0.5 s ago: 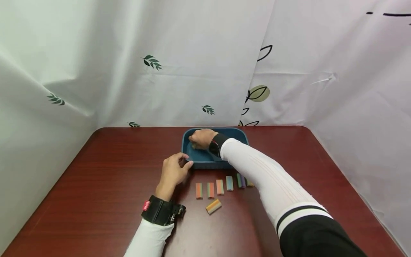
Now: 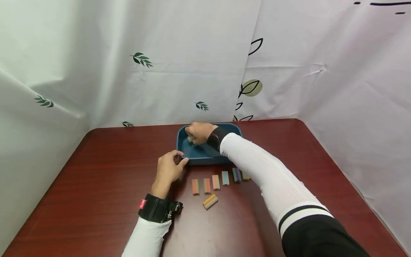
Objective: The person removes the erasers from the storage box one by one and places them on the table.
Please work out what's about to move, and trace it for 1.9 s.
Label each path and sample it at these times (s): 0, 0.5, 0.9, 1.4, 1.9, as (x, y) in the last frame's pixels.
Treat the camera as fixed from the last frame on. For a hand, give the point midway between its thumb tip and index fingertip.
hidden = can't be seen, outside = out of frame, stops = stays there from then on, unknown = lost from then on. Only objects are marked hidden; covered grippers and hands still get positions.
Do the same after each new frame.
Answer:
pale green striped eraser: (191, 139) (193, 134) (198, 138) (213, 155) (224, 181)
right hand: (191, 139) (190, 136) (195, 141) (209, 158) (221, 181)

